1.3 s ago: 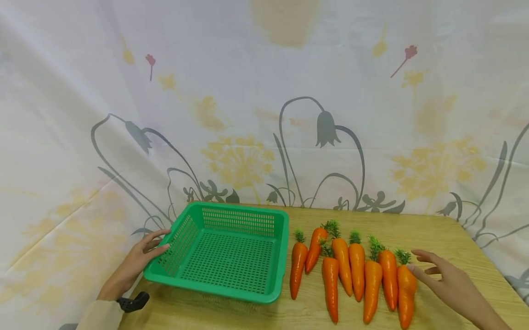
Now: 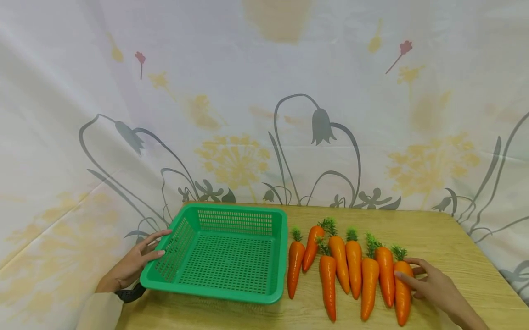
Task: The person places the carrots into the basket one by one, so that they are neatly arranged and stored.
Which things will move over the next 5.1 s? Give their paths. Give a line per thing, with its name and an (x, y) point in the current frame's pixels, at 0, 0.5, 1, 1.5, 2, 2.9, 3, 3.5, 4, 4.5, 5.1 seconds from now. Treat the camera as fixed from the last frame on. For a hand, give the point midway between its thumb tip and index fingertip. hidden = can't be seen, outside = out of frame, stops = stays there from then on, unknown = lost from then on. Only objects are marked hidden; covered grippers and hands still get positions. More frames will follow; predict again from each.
orange toy carrot: (403, 290) (405, 290) (407, 278) (383, 260) (352, 249) (279, 240) (271, 240) (235, 245) (208, 254) (199, 256) (195, 260)
right hand: (399, 264) (400, 263) (404, 252) (381, 236) (350, 224) (278, 218) (270, 218) (234, 224) (208, 236) (201, 239) (200, 242)

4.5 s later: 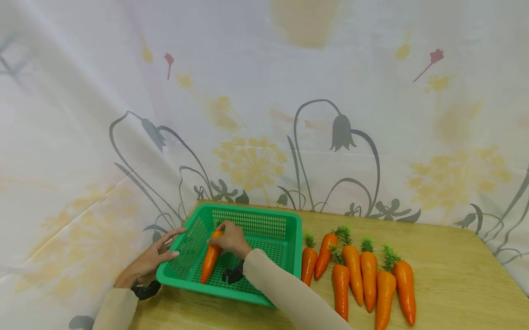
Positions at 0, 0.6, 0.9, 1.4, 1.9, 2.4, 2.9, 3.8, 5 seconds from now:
orange toy carrot: (405, 289) (405, 289) (405, 289) (405, 289) (405, 289) (405, 289) (405, 289) (413, 294) (423, 282)
right hand: (215, 238) (214, 241) (218, 239) (233, 223) (282, 215) (330, 220) (371, 237) (399, 261) (412, 252)

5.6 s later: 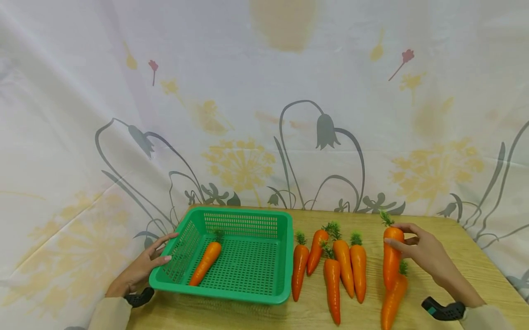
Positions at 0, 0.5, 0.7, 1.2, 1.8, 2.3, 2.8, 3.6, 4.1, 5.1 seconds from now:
orange toy carrot: (392, 256) (375, 249) (366, 247) (339, 243) (305, 241) (279, 241) (256, 248) (231, 255) (224, 262) (228, 264)
right hand: (390, 232) (373, 225) (364, 222) (339, 219) (305, 220) (277, 220) (255, 227) (231, 236) (225, 244) (229, 247)

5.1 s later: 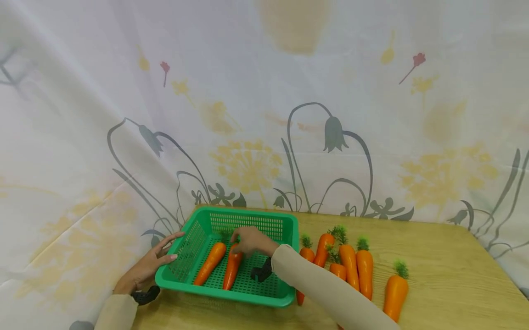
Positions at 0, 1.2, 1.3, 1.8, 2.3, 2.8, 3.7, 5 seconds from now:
orange toy carrot: (395, 299) (395, 299) (395, 299) (395, 299) (395, 299) (395, 299) (394, 301) (395, 279)
right hand: (234, 247) (307, 222) (316, 222) (359, 235) (386, 251) (401, 267) (388, 275) (389, 252)

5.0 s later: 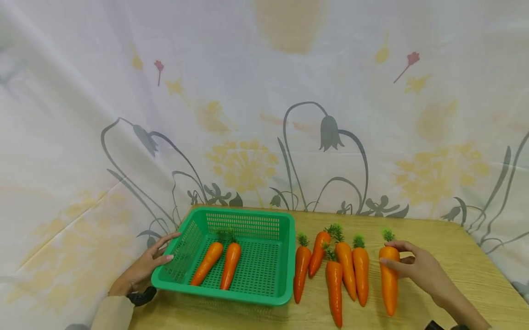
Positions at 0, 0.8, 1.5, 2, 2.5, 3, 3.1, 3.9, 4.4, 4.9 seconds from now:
orange toy carrot: (389, 277) (364, 264) (337, 250) (316, 246) (287, 244) (267, 249) (263, 251) (245, 262) (241, 264) (243, 267)
right hand: (385, 250) (358, 236) (334, 226) (312, 224) (285, 222) (264, 228) (261, 229) (243, 245) (240, 248) (245, 248)

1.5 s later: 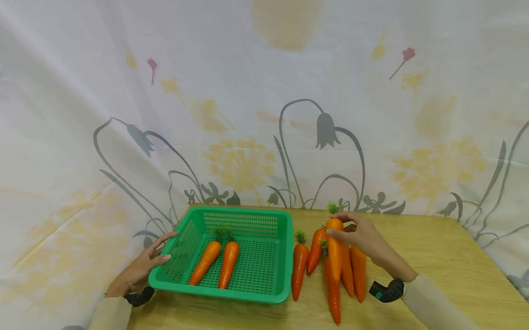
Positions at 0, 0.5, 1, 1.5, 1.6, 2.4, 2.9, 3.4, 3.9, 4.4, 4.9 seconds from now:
orange toy carrot: (335, 247) (313, 244) (285, 242) (264, 248) (260, 249) (243, 260) (239, 263) stops
right hand: (331, 224) (309, 222) (282, 221) (262, 227) (258, 228) (241, 244) (237, 247) (243, 247) (262, 223) (301, 220) (334, 227)

